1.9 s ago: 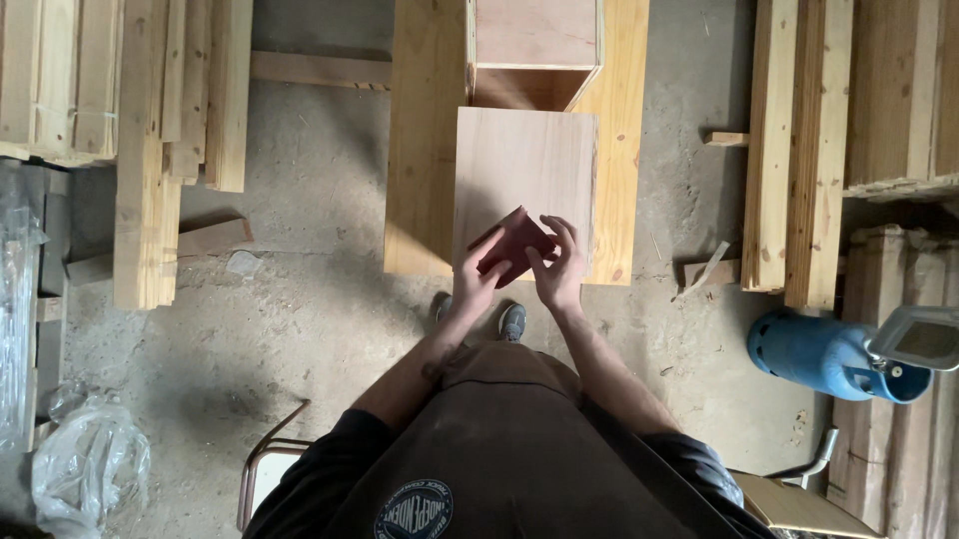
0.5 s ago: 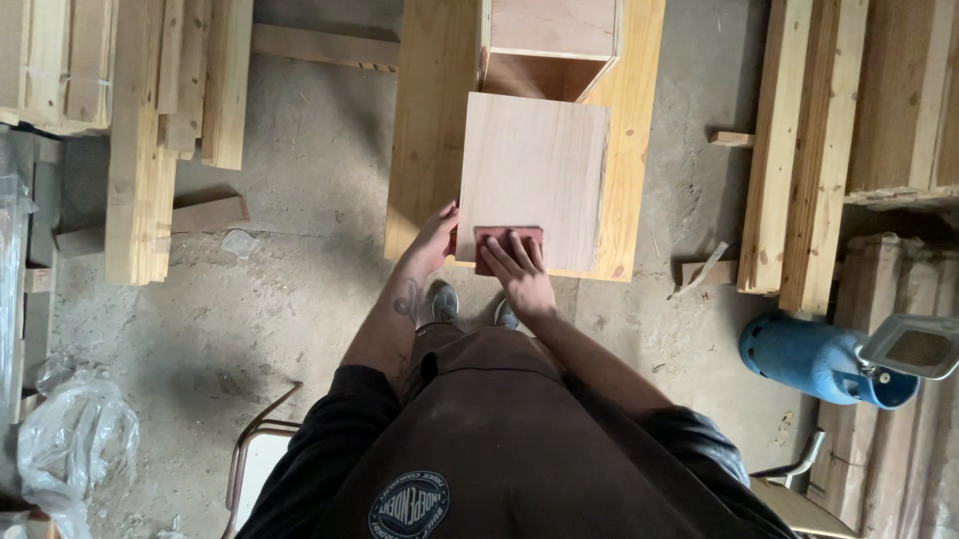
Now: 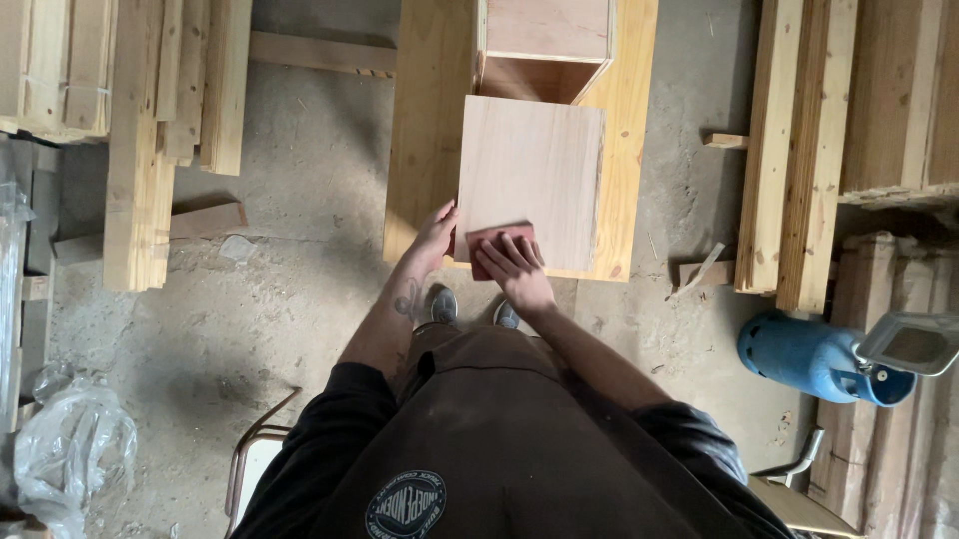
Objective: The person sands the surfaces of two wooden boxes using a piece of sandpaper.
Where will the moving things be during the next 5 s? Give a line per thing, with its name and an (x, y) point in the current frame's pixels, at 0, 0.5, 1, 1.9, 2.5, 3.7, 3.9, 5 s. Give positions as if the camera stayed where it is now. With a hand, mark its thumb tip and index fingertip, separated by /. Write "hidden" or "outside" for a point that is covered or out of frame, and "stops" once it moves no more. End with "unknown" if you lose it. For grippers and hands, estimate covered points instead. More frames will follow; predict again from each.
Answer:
folded red sandpaper: (502, 250) (516, 252) (532, 257) (592, 220) (578, 221) (584, 158) (523, 192) (552, 180)
left hand: (456, 205)/(451, 198) (463, 198)/(456, 197) (463, 203)/(459, 199) (468, 201)/(462, 213) (469, 200)/(459, 215) stops
right hand: (503, 267)/(479, 251) (517, 271)/(493, 250) (534, 274)/(508, 253) (579, 238)/(563, 212) (567, 236)/(548, 211) (574, 175)/(554, 151) (517, 212)/(499, 190) (543, 205)/(527, 177)

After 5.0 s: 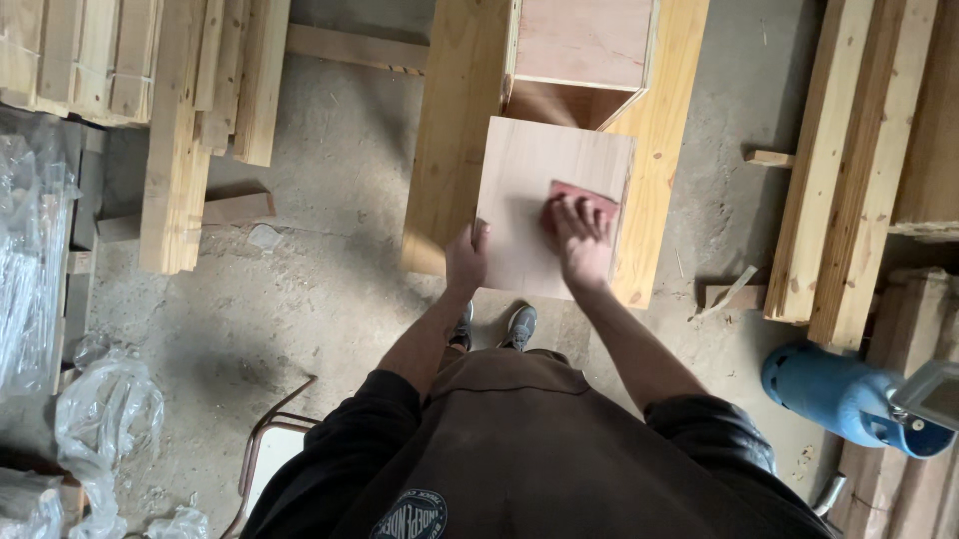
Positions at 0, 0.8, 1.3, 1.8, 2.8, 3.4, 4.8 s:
folded red sandpaper: (580, 210) (502, 171) (527, 203) (600, 197) (561, 178) (553, 231) (556, 268)
left hand: (488, 227)/(479, 243) (489, 227)/(477, 223) (489, 226)/(481, 233) (486, 225)/(481, 232) (480, 222)/(485, 222) (495, 209)/(496, 220) (496, 196)/(485, 202)
right hand: (568, 234)/(554, 205) (488, 193)/(478, 168) (518, 219)/(503, 193) (581, 209)/(572, 181) (548, 200)/(535, 176) (541, 247)/(525, 223) (543, 284)/(528, 262)

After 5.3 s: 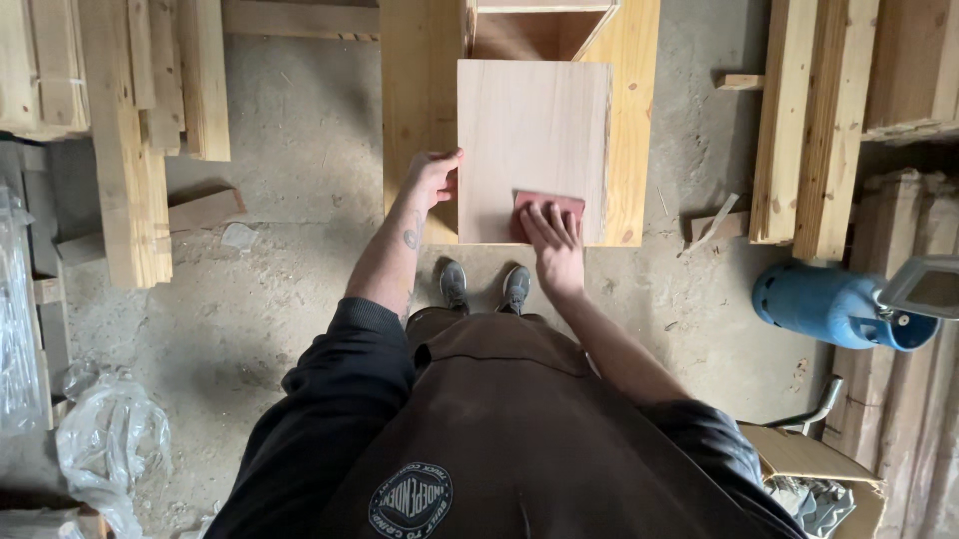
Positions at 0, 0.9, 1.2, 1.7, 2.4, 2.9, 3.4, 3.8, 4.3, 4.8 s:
folded red sandpaper: (547, 217) (536, 188) (502, 222) (504, 224) (562, 184) (563, 177) (557, 186) (537, 185) (538, 186) (556, 184)
right hand: (536, 239)/(517, 215) (524, 208)/(505, 189) (501, 239)/(480, 222) (504, 241)/(482, 222) (551, 207)/(533, 184) (551, 201)/(530, 178) (550, 201)/(527, 183) (537, 206)/(512, 188) (536, 206)/(514, 188) (532, 201)/(529, 183)

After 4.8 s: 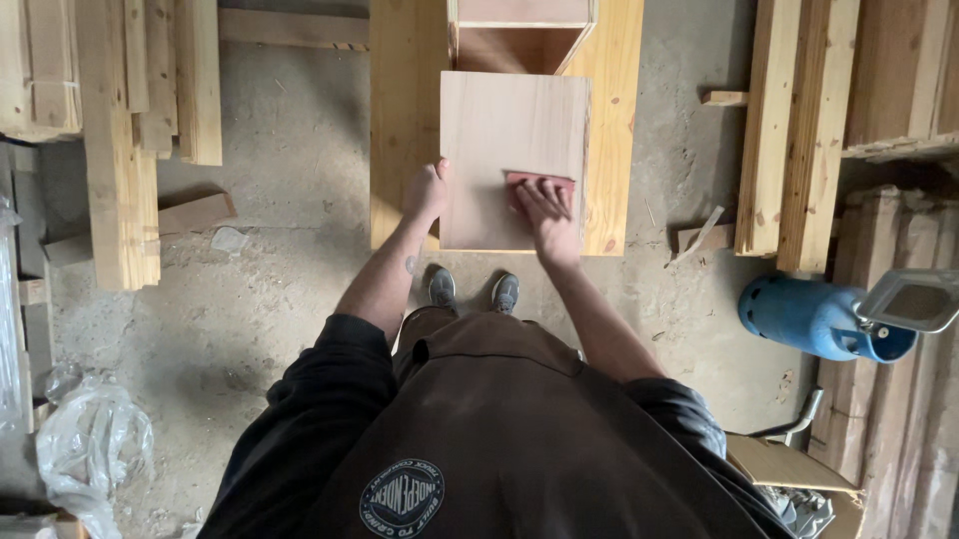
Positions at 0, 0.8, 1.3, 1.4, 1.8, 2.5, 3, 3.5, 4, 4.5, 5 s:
folded red sandpaper: (539, 195) (515, 236) (519, 229) (531, 207) (499, 209) (539, 212) (524, 222) (463, 239) (450, 240) (488, 209) (527, 221)
right hand: (516, 211)/(513, 193) (519, 247)/(496, 231) (522, 247)/(500, 227) (531, 228)/(509, 208) (501, 226)/(480, 211) (528, 224)/(511, 207) (515, 230)/(499, 218) (462, 245)/(444, 239) (448, 249)/(431, 248) (482, 231)/(464, 221) (520, 235)/(499, 224)

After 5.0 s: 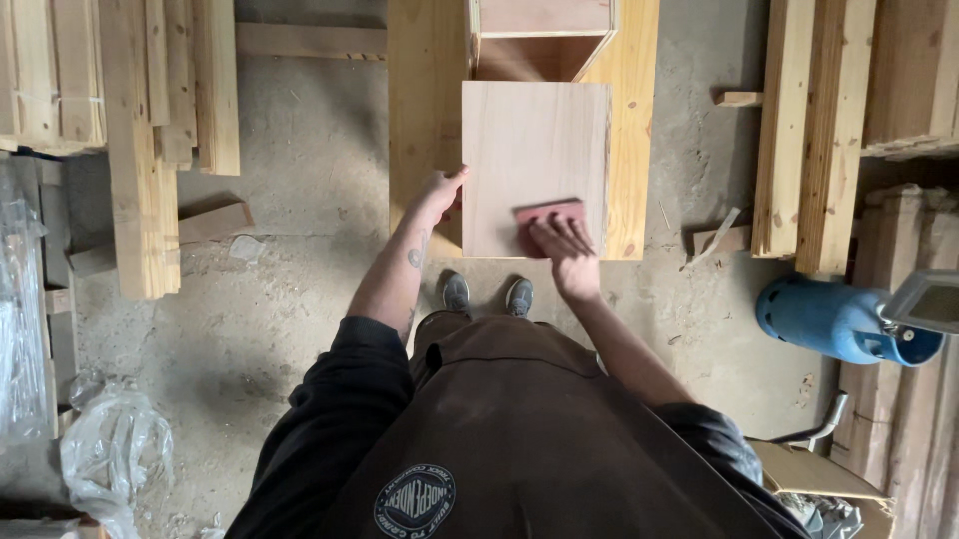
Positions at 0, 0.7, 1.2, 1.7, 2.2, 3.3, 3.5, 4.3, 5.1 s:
folded red sandpaper: (551, 228) (565, 212) (538, 233) (593, 235) (588, 173) (585, 160) (561, 214) (559, 143) (579, 183)
left hand: (470, 164)/(463, 180) (486, 216)/(464, 210) (483, 197)/(467, 221) (486, 198)/(469, 212) (501, 204)/(469, 217) stops
right hand: (544, 242)/(524, 230) (561, 238)/(554, 223) (533, 283)/(518, 235) (576, 255)/(567, 225) (581, 197)/(570, 166) (575, 176)/(571, 146) (558, 227)/(553, 194) (565, 165)/(550, 131) (576, 200)/(566, 163)

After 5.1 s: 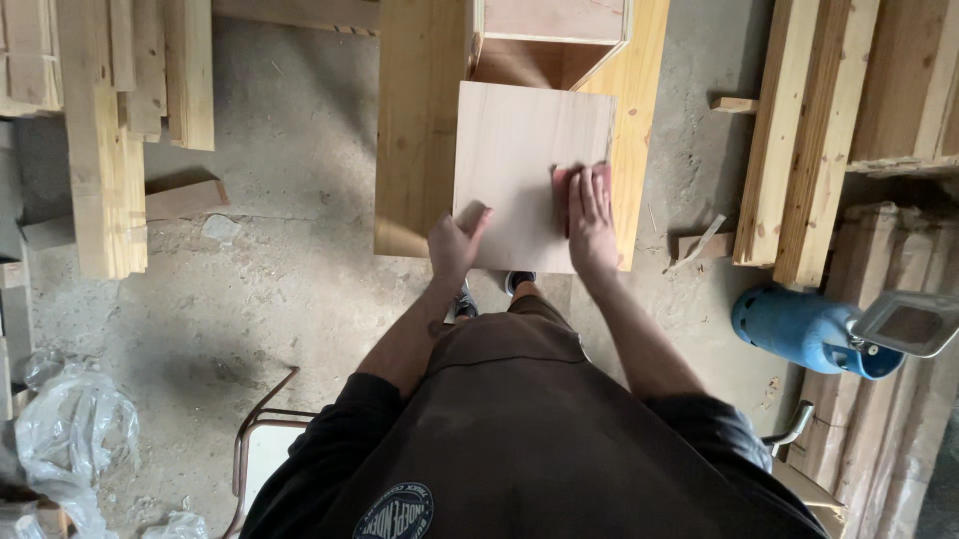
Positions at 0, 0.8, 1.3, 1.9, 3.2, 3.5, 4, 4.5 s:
folded red sandpaper: (581, 195) (526, 179) (547, 201) (525, 158) (538, 160) (522, 218) (483, 167) (506, 134)
left hand: (491, 214)/(459, 225) (491, 211)/(458, 222) (491, 212)/(459, 225) (490, 209)/(458, 225) (463, 205)/(450, 203) (513, 222)/(501, 195) (481, 182)/(495, 160) (504, 160)/(524, 135)
right hand: (577, 212)/(569, 173) (527, 197)/(517, 168) (545, 221)/(537, 188) (529, 176)/(516, 147) (539, 175)/(536, 149) (535, 219)/(539, 206) (569, 235)/(599, 203) (568, 235)/(605, 202)

